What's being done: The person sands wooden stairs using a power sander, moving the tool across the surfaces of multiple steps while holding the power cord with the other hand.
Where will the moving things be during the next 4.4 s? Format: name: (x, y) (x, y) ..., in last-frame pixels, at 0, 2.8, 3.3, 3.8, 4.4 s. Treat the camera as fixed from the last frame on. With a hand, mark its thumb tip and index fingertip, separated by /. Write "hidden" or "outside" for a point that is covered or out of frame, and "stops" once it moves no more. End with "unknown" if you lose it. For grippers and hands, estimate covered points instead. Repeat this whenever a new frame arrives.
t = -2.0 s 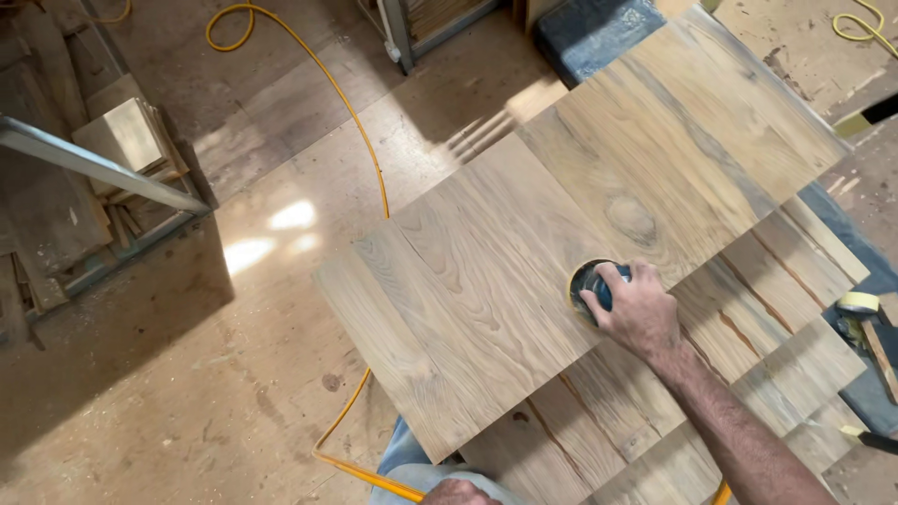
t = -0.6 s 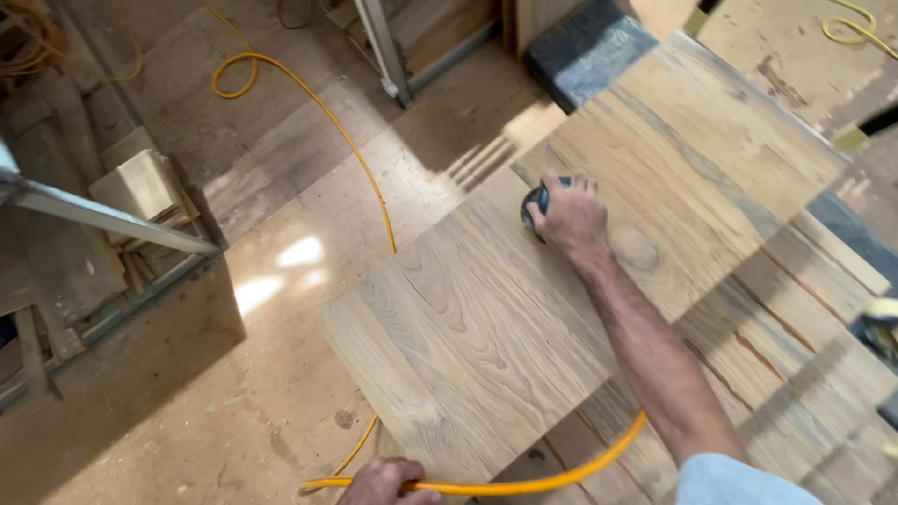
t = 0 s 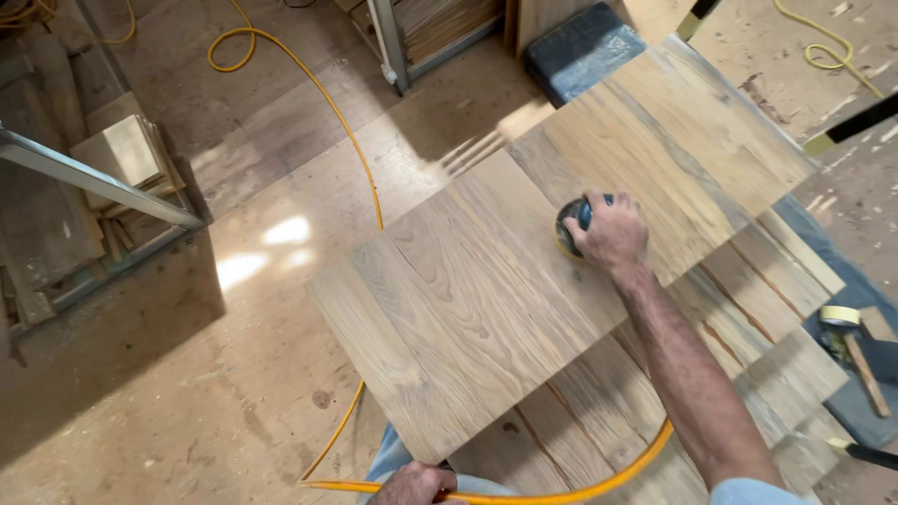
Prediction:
blue and black orbital sander: (582, 224) hidden hidden (480, 177) (579, 149)
orange air hose: (575, 494) hidden (324, 44) (384, 28) (444, 32)
right hand: (564, 220)/(586, 196) outside unknown

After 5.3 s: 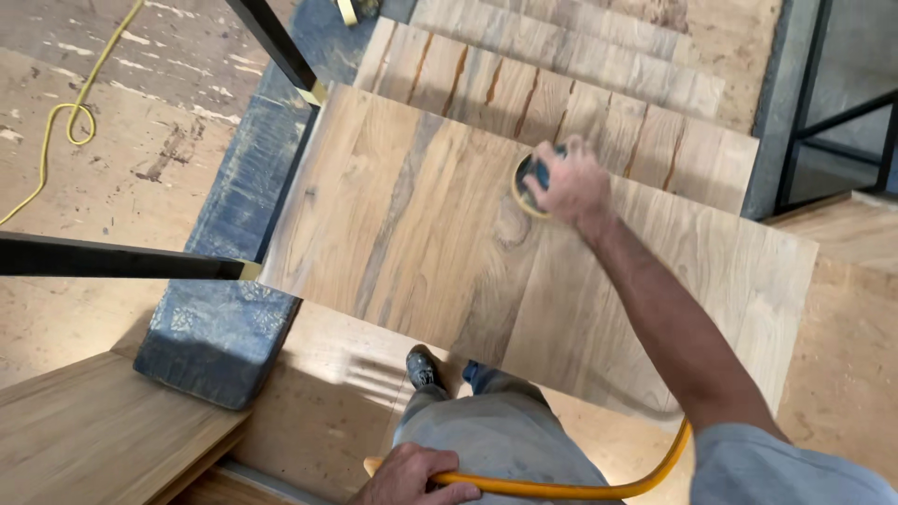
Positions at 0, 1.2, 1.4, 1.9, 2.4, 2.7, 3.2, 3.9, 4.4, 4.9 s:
blue and black orbital sander: (539, 180) (463, 320) (492, 250) (523, 156) (457, 294) (507, 158) (435, 323) (421, 312) (465, 125) (433, 225)
orange air hose: (603, 491) outside outside (544, 464) (510, 477) (541, 454) (518, 490) (468, 466) (516, 451) (461, 456)
left hand: (481, 489)/(437, 496) (411, 490)/(375, 492) (414, 479)/(374, 479) (431, 458)/(395, 467) (442, 452)/(410, 456) (439, 451)/(405, 456) (440, 464)/(403, 460) (425, 456)/(390, 457) (422, 461)/(391, 469) (421, 450)/(382, 455)
right hand: (520, 183)/(540, 161) (449, 329)/(456, 313) (475, 261)/(489, 247) (505, 154)/(526, 132) (443, 302)/(449, 283) (485, 165)/(506, 138) (427, 339)/(426, 318) (407, 322)/(415, 301) (443, 123)/(466, 93) (416, 242)/(431, 218)

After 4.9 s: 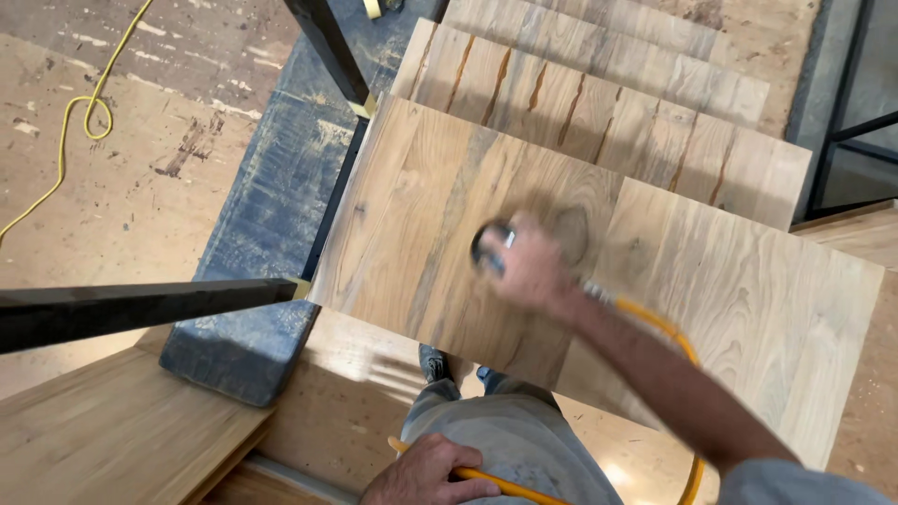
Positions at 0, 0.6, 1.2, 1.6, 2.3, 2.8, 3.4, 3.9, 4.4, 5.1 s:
blue and black orbital sander: (495, 248) (455, 308) (504, 162) (468, 264) (423, 267) (427, 211) (454, 117) (365, 292) (406, 142) (403, 105)
orange air hose: (540, 497) outside (518, 481) (514, 466) (469, 455) (474, 470) (501, 461) (429, 454) (439, 429) (409, 414)
left hand: (499, 489)/(457, 492) (486, 498)/(445, 492) (485, 481)/(442, 491) (480, 460)/(438, 463) (438, 452)/(400, 453) (423, 464)/(388, 469) (412, 469)/(376, 480) (407, 451)/(367, 453) (397, 427)/(359, 433) (367, 412)/(331, 422)
right hand: (478, 267)/(493, 241) (441, 319)/(452, 302) (486, 170)/(509, 141) (455, 282)/(464, 261) (408, 279)/(421, 262) (411, 221)/(430, 193) (428, 115)/(452, 87) (355, 308)/(354, 286) (389, 146)/(403, 116) (386, 98)/(402, 74)

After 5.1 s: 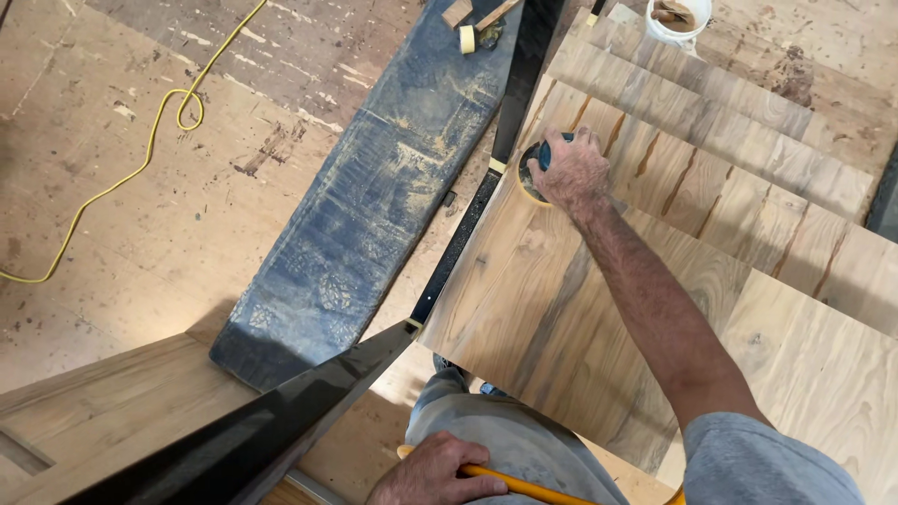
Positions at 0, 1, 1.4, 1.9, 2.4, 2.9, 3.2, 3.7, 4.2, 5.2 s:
blue and black orbital sander: (544, 168) (492, 229) (468, 271) (454, 320) (449, 351) (474, 264) (453, 293) (446, 318) (461, 290) (491, 272)
orange air hose: (550, 495) outside outside outside outside outside outside outside outside outside
left hand: (507, 485)/(465, 486) outside/(452, 503) outside outside outside outside outside outside outside outside
right hand: (530, 160)/(550, 141) (477, 232)/(492, 208) (454, 276)/(464, 254) (440, 327)/(447, 303) (435, 361)/(444, 342) (459, 273)/(475, 250) (436, 297)/(450, 280) (433, 329)/(439, 307) (443, 293)/(456, 274) (471, 280)/(484, 256)

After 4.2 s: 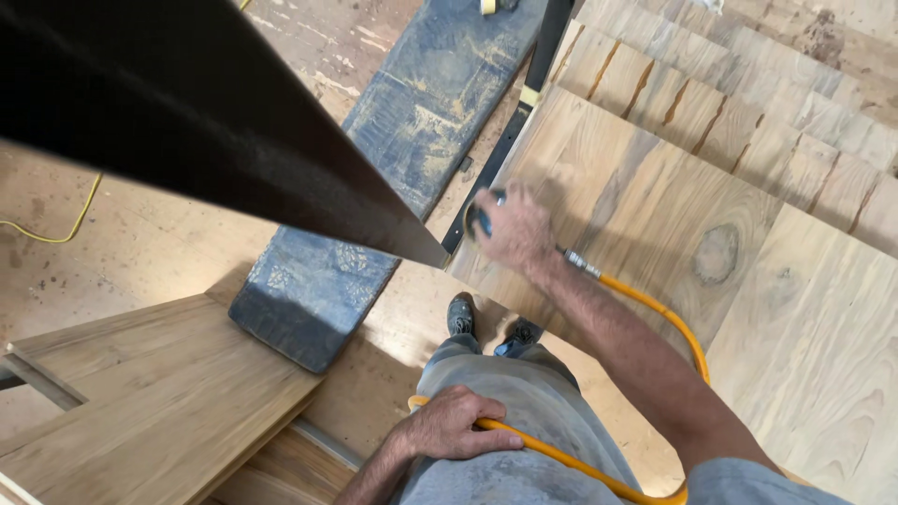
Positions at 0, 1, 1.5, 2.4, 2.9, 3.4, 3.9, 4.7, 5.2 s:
blue and black orbital sander: (488, 215) (518, 199) (575, 110) (522, 227) (593, 109) (507, 286) (591, 129) (555, 224) (566, 230)
orange air hose: (600, 477) (576, 437) (528, 380) (502, 406) (578, 427) (525, 449) (554, 408) outside (516, 471)
left hand: (519, 442)/(476, 434) (528, 417)/(485, 408) (522, 379)/(484, 379) (500, 405)/(459, 391) (504, 404)/(462, 396) (500, 427)/(463, 407) (539, 403)/(495, 393) (515, 470)/(476, 455) (515, 471)/(477, 464)
right hand: (470, 217)/(483, 199) (498, 205)/(511, 183) (559, 101)/(584, 80) (501, 226)/(515, 215) (575, 101)/(600, 80) (489, 293)/(498, 274) (573, 125)/(595, 104) (534, 228)/(553, 194) (548, 232)/(567, 207)

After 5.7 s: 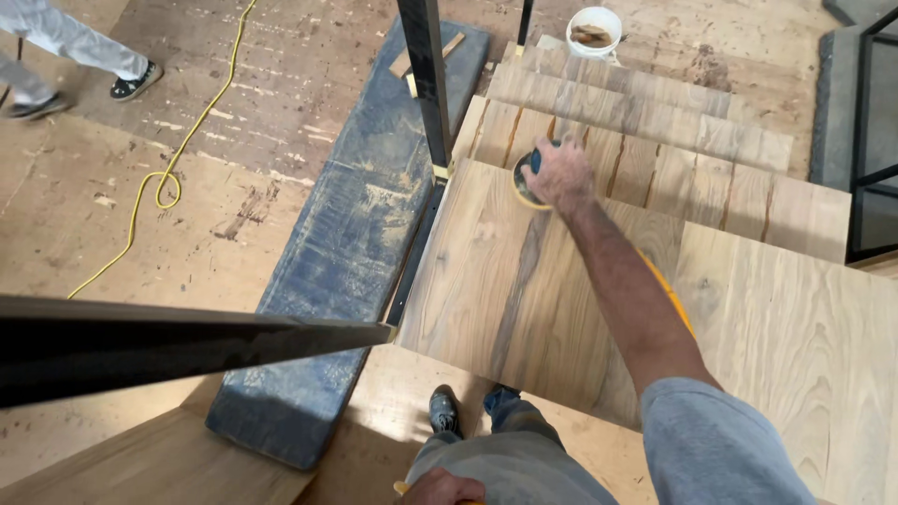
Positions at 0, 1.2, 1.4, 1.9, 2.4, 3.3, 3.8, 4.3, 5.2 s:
blue and black orbital sander: (537, 177) (545, 189) (537, 228) (513, 322) (559, 193) (567, 211) (573, 209) (560, 344) (560, 316)
orange air hose: (671, 296) outside outside outside outside outside outside outside outside
left hand: outside outside outside outside outside outside/(496, 504) outside outside outside
right hand: (519, 166)/(539, 148) (525, 181)/(546, 157) (524, 229)/(538, 205) (500, 329)/(511, 311) (541, 188)/(567, 159) (553, 210)/(570, 190) (557, 207)/(576, 186) (546, 352)/(554, 336) (546, 327)/(553, 304)

